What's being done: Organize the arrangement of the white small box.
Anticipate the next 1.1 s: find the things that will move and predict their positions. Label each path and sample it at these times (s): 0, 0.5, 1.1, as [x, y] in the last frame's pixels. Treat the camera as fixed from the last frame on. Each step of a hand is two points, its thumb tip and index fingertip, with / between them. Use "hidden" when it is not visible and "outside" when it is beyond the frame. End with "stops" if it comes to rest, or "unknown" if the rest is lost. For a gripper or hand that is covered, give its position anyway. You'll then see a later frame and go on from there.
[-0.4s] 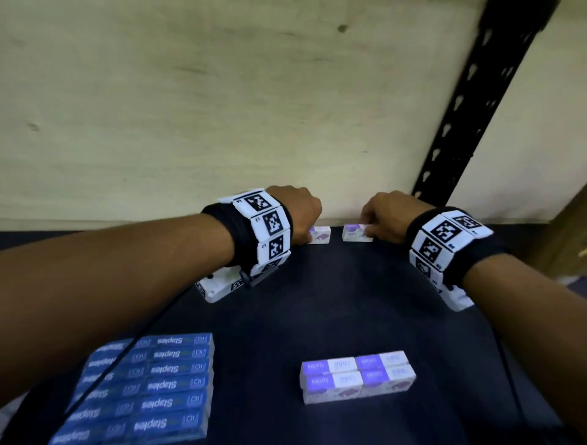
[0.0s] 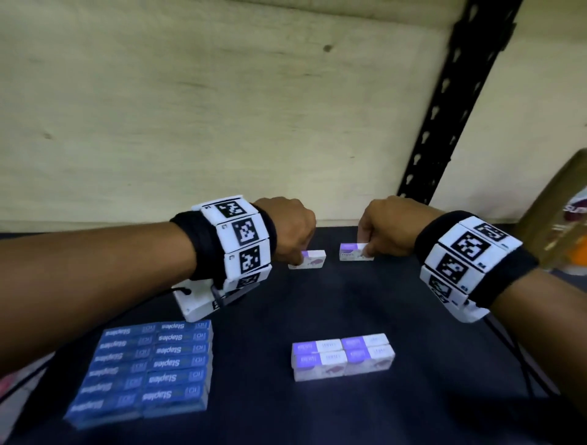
small white and purple box: [307, 260] [299, 332] [300, 340]
small white and purple box: [356, 251] [374, 324] [384, 337]
left hand: [303, 258]/[296, 251] [297, 329]/[291, 319] [302, 406]/[304, 331]
right hand: [361, 253]/[361, 244] [384, 326]/[381, 322] [389, 381]/[365, 334]

